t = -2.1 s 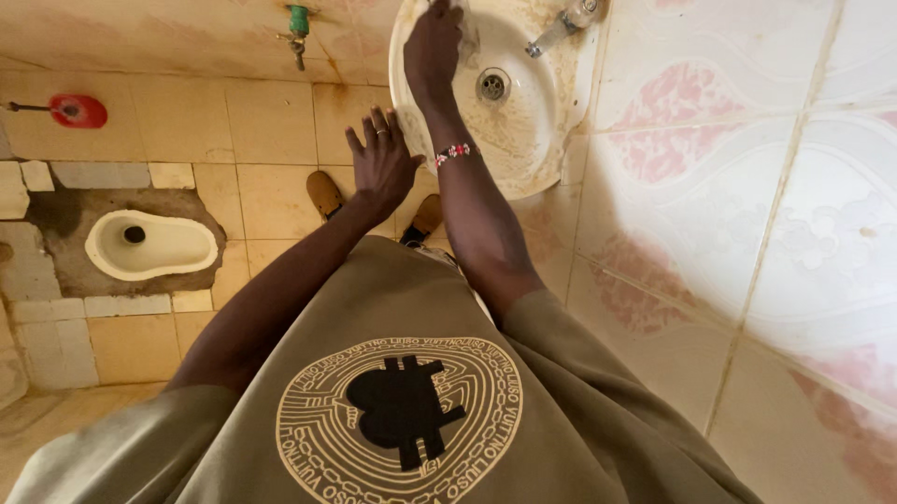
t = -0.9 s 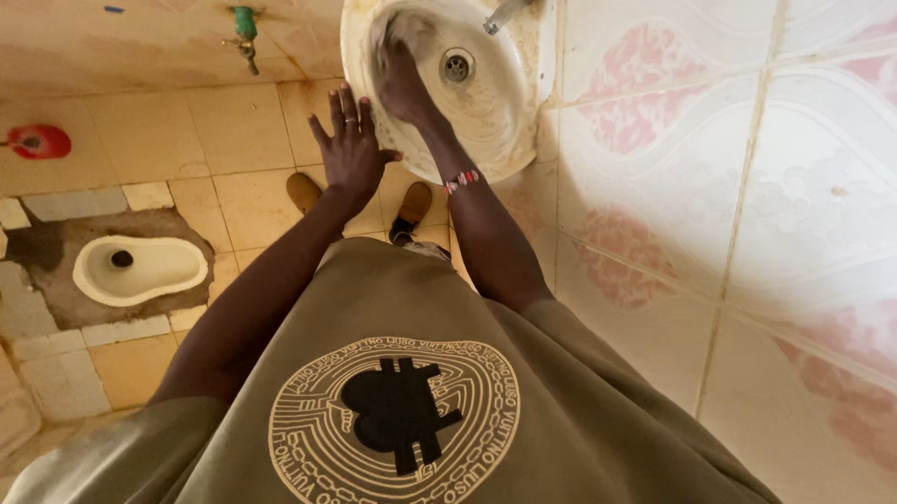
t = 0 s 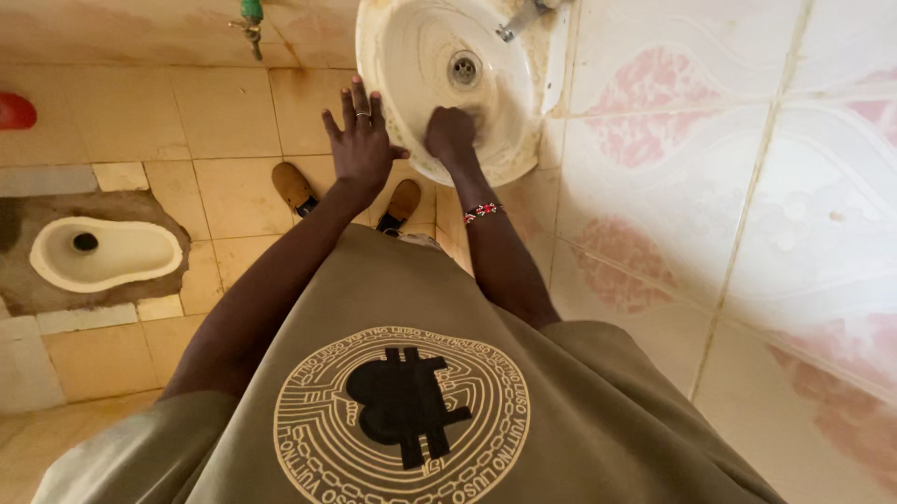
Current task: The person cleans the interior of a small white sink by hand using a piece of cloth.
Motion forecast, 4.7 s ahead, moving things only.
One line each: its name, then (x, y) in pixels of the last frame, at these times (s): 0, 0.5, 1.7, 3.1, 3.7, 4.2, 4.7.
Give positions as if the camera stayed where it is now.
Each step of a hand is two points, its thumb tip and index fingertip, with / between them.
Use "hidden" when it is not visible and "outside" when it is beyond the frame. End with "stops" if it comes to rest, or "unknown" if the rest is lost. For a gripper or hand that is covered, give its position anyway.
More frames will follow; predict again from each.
small grey-white cleaning cloth: (469, 120) (483, 43) (444, 38) (500, 118) (500, 133) (502, 117) (394, 92)
left hand: (405, 155)/(371, 92) (409, 156)/(376, 92) (410, 157)/(378, 87) (414, 156)/(382, 88) (410, 157)/(377, 89) (406, 160)/(373, 92) (406, 151)/(348, 91)
right hand: (444, 123)/(448, 120) (466, 85)/(470, 68) (413, 68)/(428, 15) (456, 122)/(464, 111) (450, 130)/(455, 131) (450, 131)/(451, 129) (390, 106)/(396, 88)

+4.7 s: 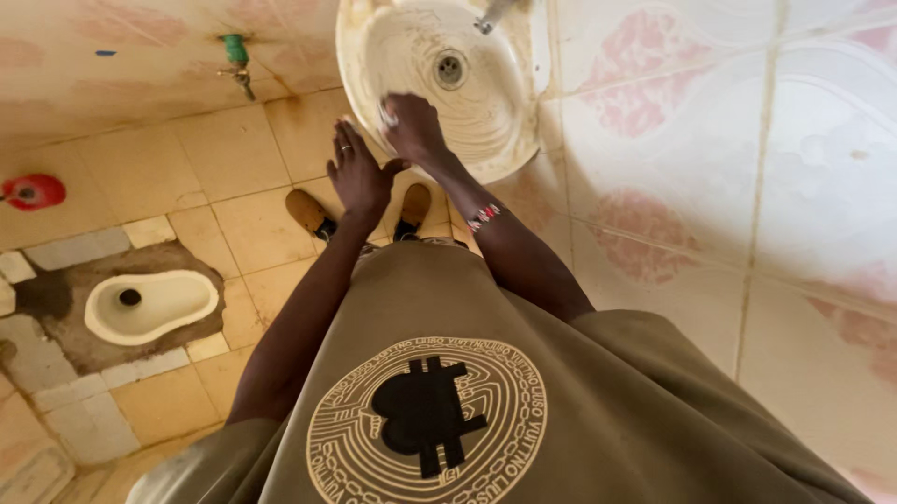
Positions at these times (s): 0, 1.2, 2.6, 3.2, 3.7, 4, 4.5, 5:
small grey-white cleaning cloth: (388, 112) hidden (364, 88) (396, 80) (404, 100) (412, 46) (458, 39) (447, 135)
left hand: (408, 166)/(344, 120) (366, 154)/(353, 136) (355, 149)/(354, 143) (378, 135)/(343, 115) (392, 143)/(368, 126) (391, 143)/(369, 128) (398, 143)/(357, 121) (399, 141)/(350, 108)

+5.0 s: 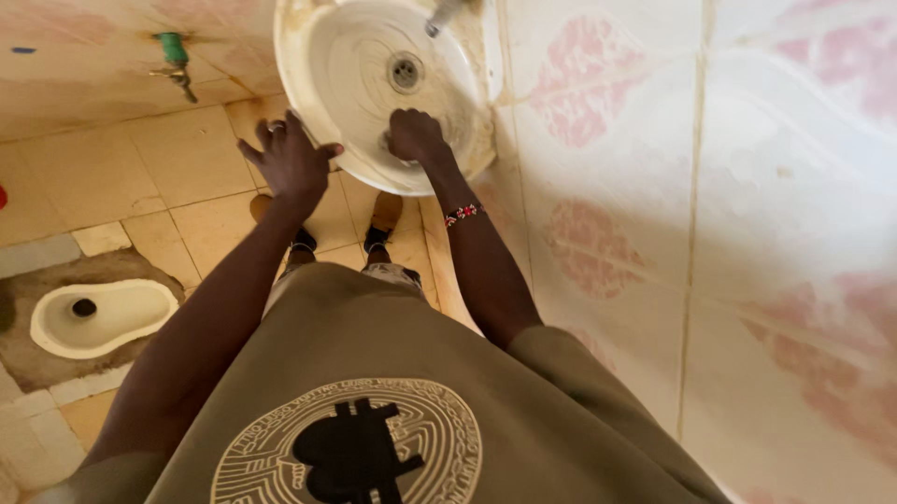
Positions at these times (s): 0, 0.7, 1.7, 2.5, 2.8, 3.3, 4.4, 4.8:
small grey-white cleaning cloth: (397, 143) (441, 104) (392, 135) (383, 123) (378, 106) (375, 48) (432, 106) (458, 109)
left hand: (341, 150)/(287, 114) (340, 150)/(301, 139) (339, 147)/(308, 147) (337, 143)/(313, 147) (331, 143)/(311, 152) (336, 144)/(316, 162) stops
right hand: (386, 136)/(392, 125) (415, 137)/(417, 133) (393, 138)/(381, 128) (378, 122)/(382, 115) (383, 121)/(373, 112) (331, 66)/(332, 31) (409, 128)/(404, 115) (421, 144)/(431, 135)

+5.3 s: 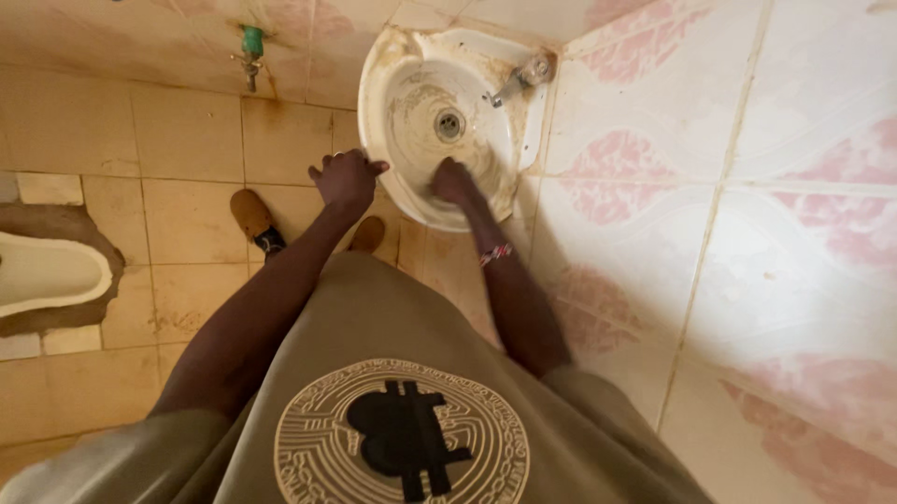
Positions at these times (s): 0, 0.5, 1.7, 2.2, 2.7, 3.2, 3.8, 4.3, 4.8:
small grey-white cleaning cloth: (460, 169) (458, 168) (412, 115) (432, 104) (428, 148) (459, 160) (416, 92) (476, 111) (410, 162)
right hand: (432, 168)/(442, 171) (432, 180)/(438, 178) (412, 158)/(407, 125) (417, 150)/(427, 100) (421, 174)/(410, 158) (424, 168)/(429, 162) (405, 136)/(406, 100) (468, 96)/(474, 83) (417, 170)/(421, 170)

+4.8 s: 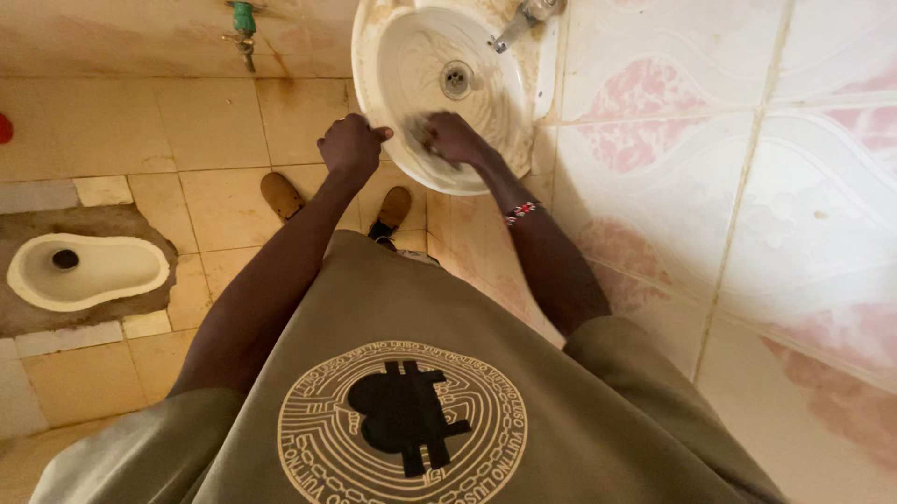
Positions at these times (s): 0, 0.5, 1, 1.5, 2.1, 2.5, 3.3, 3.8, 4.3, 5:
small grey-white cleaning cloth: (421, 132) (495, 83) (407, 70) (457, 129) (430, 115) (423, 130) (414, 49) (449, 117) (420, 109) (463, 130)
right hand: (428, 139)/(433, 139) (482, 118)/(486, 96) (409, 92)/(411, 51) (432, 149)/(434, 141) (421, 136)/(421, 126) (417, 136)/(419, 122) (403, 92)/(401, 51) (431, 141)/(430, 112) (431, 143)/(416, 117) (443, 141)/(447, 130)

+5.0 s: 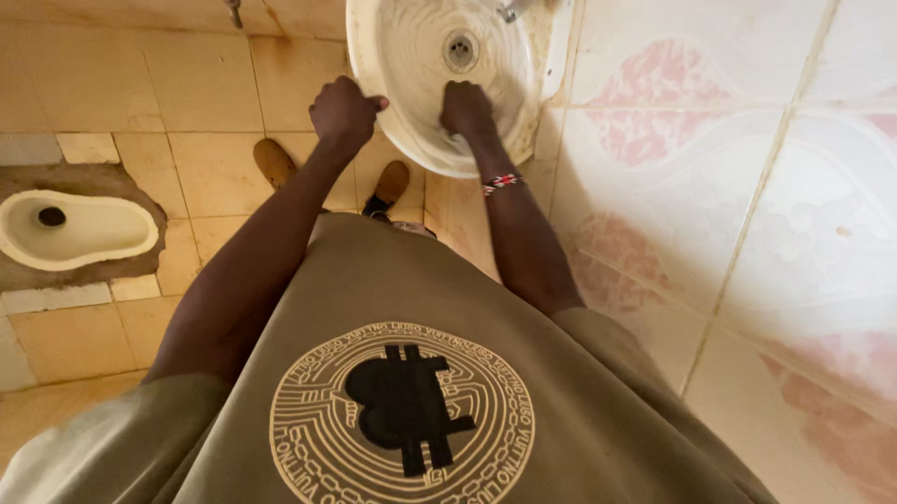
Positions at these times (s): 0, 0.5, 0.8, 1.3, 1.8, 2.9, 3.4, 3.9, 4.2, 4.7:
small grey-white cleaning cloth: (469, 98) (481, 84) (422, 81) (505, 87) (487, 100) (449, 38) (440, 78) (446, 77) (474, 27) (448, 32)
right hand: (448, 109)/(453, 97) (439, 108)/(446, 97) (422, 89)/(425, 85) (469, 108)/(473, 97) (463, 123)/(469, 119) (424, 54)/(434, 29) (426, 97)/(431, 85) (422, 77)/(426, 68) (443, 38)/(451, 31) (428, 59)/(438, 28)

